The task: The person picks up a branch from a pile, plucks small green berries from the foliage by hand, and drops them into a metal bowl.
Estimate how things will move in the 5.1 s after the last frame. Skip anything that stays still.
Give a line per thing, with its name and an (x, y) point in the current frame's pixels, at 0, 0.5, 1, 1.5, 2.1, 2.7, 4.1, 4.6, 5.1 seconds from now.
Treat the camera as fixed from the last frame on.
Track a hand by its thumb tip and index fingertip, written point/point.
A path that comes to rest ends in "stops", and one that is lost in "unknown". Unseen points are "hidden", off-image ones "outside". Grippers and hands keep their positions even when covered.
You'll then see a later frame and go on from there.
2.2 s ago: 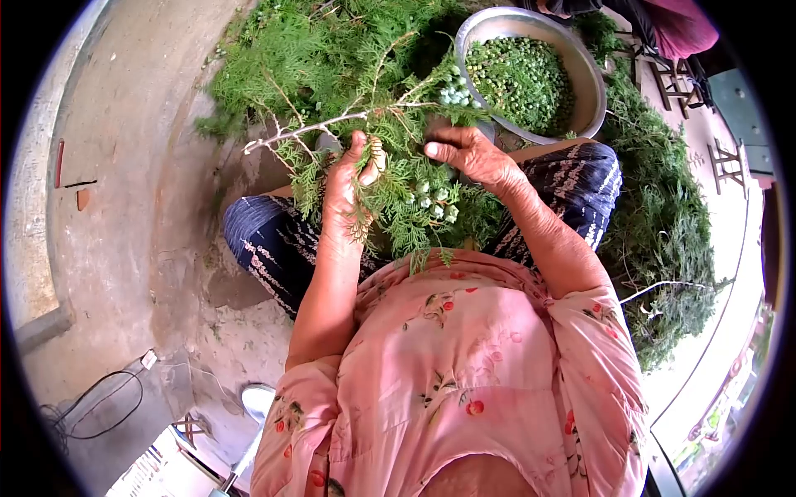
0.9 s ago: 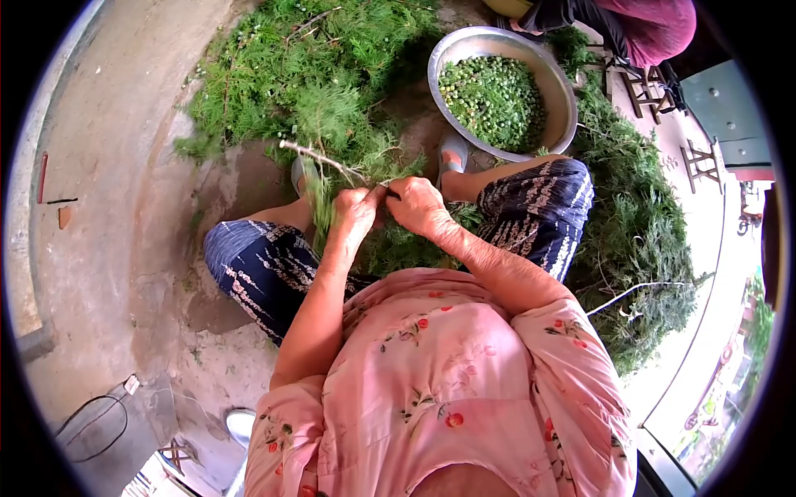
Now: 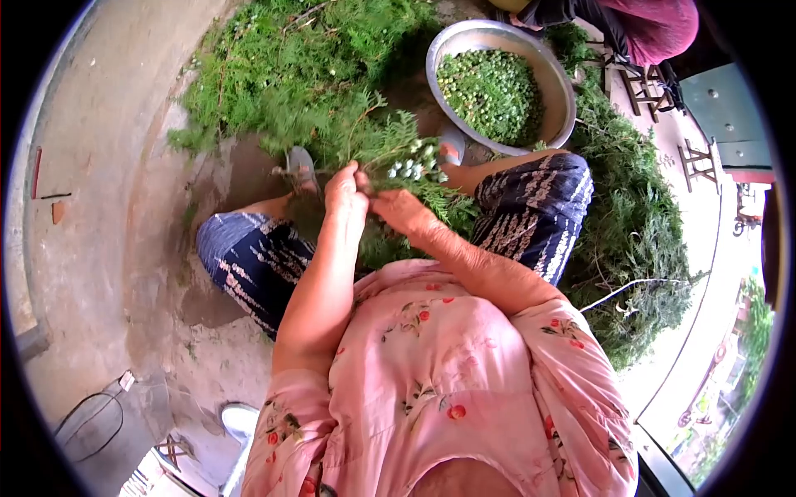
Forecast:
green cypress branch with berries: (361, 168) (343, 149) (308, 140) (321, 142) (332, 120) (359, 131) (360, 155) (366, 150) (320, 133)
left hand: (352, 157)/(351, 165) (340, 138)/(342, 144) (297, 129)/(305, 135) (301, 136)/(313, 138) (316, 111)/(340, 108) (388, 128)/(392, 134) (366, 153)/(370, 158) (367, 148)/(372, 155) (308, 124)/(315, 133)
right hand: (385, 223)/(371, 207) (379, 195)/(377, 205) (445, 199)/(436, 205) (554, 92)/(547, 95) (491, 117)/(486, 114) (381, 192)/(385, 176) (378, 190)/(367, 195) (381, 196)/(379, 206) (399, 223)/(398, 238)

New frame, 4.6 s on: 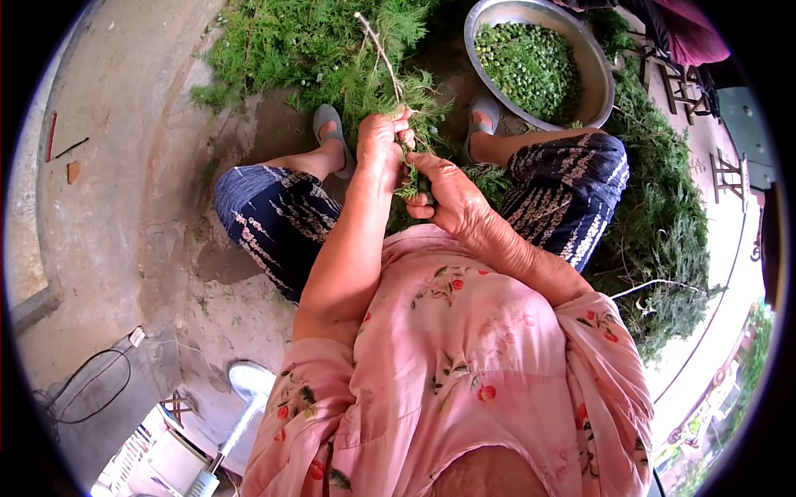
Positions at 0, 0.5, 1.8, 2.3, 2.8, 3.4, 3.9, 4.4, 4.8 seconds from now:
green cypress branch with berries: (399, 106) (351, 86) (382, 60) (407, 92) (408, 88) (391, 102) (372, 106) (366, 105) (380, 104)
left hand: (401, 105)/(405, 112) (339, 77)/(346, 85) (360, 75)/(372, 87) (366, 78)/(370, 86) (399, 145)/(405, 138) (407, 115)/(407, 121) (388, 109)/(389, 116) (382, 112)/(380, 123) (394, 116)/(394, 126)
right hand: (413, 153)/(410, 163) (431, 181)/(429, 198) (454, 85)/(455, 63) (430, 122)/(428, 112) (426, 122)/(426, 115) (418, 140)/(418, 130) (450, 121)/(426, 131) (408, 147)/(406, 160) (419, 158)/(416, 178)

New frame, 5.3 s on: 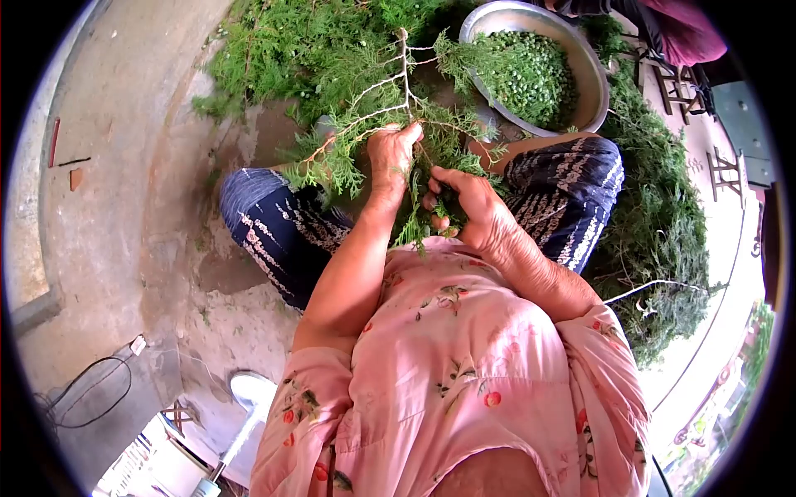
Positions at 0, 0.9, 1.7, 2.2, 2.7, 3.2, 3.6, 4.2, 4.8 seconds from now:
green cypress branch with berries: (405, 112) outside outside (269, 14) outside outside outside outside outside
left hand: (417, 124)/(416, 136) outside/(330, 11) outside (265, 1)/(277, 6) outside outside outside outside outside
right hand: (438, 168)/(437, 186) (380, 21)/(376, 31) (368, 2)/(373, 14) outside outside outside outside outside outside

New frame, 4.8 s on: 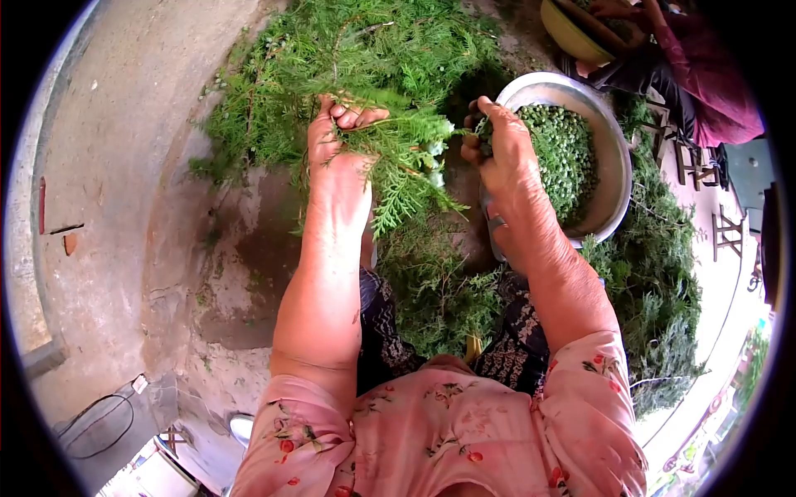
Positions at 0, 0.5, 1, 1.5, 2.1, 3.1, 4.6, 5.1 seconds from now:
green cypress branch with berries: (348, 112) (361, 102) (430, 103) (416, 104) (415, 95) (418, 90) (395, 81) (398, 74)
left hand: (335, 90)/(337, 100) (319, 83)/(335, 104) (430, 81)/(446, 93) (434, 99)/(446, 92) (420, 99)/(438, 99) (425, 90)/(440, 97) (415, 82)/(411, 79) (426, 83)/(416, 79)
right hand: (484, 97)/(476, 105) (471, 97)/(451, 114) (490, 93)/(482, 92) (525, 73)/(510, 71) (449, 102)/(457, 91) (482, 99)/(469, 91) (454, 106)/(443, 108) (437, 140)/(436, 137)

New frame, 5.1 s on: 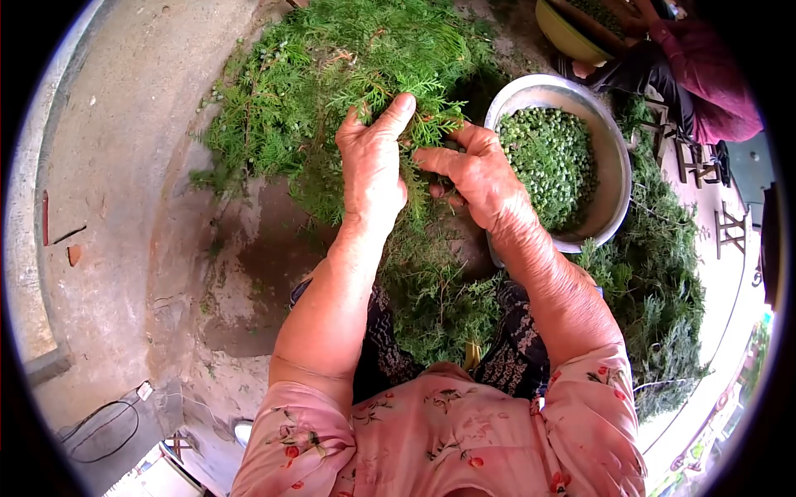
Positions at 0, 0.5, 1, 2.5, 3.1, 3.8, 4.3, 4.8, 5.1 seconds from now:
green cypress branch with berries: (379, 89) (393, 94) (427, 107) (446, 95) (464, 84) (543, 88) (559, 84) (542, 71) (543, 80)
left hand: (407, 97)/(398, 92) (401, 96)/(397, 107) (415, 102)/(426, 122) (450, 116)/(443, 115) (491, 154)/(470, 158) (520, 206)/(484, 139) (460, 136)/(406, 76) (354, 90)/(356, 73) (341, 89)/(338, 73)
right hand: (419, 154)/(420, 151) (431, 160)/(427, 151) (471, 163)/(459, 153) (615, 125)/(616, 116) (545, 124)/(536, 114) (550, 106)/(544, 106) (572, 106)/(564, 105) (562, 108)/(553, 109) (558, 109)/(554, 107)

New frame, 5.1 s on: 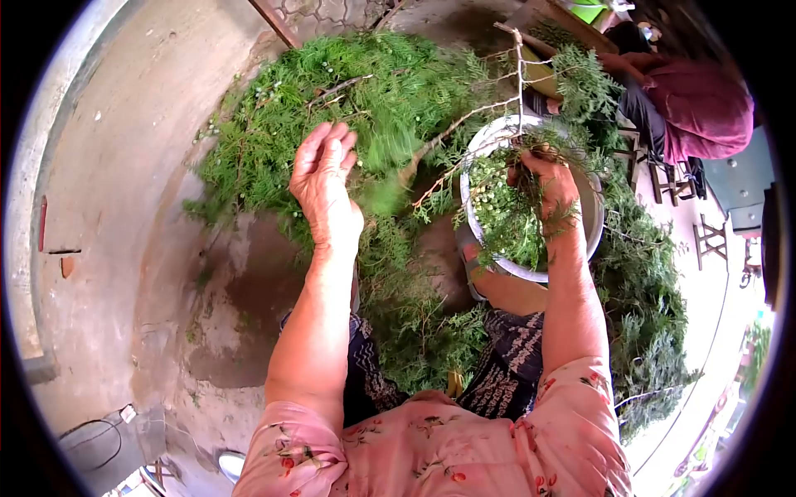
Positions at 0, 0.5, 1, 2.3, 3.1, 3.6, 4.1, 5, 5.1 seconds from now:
green cypress branch with berries: (510, 124) (464, 175) (449, 192) (411, 124) (436, 162) (645, 194) (646, 245) hidden hidden
left hand: (334, 139)/(331, 124) (402, 149)/(363, 118) (425, 216)/(401, 190) (402, 171)/(403, 166) (424, 178)/(432, 190) (427, 189)/(433, 190) (408, 173)/(416, 174) (268, 157)/(277, 157) (266, 160)/(277, 158)
right hand: (523, 150)/(520, 148) (496, 195)/(485, 185) (496, 201)/(482, 186) (436, 172)/(440, 159) (449, 200)/(447, 197) (646, 224)/(640, 227) (602, 197)/(598, 193) (459, 217)/(457, 217) (449, 224)/(449, 224)

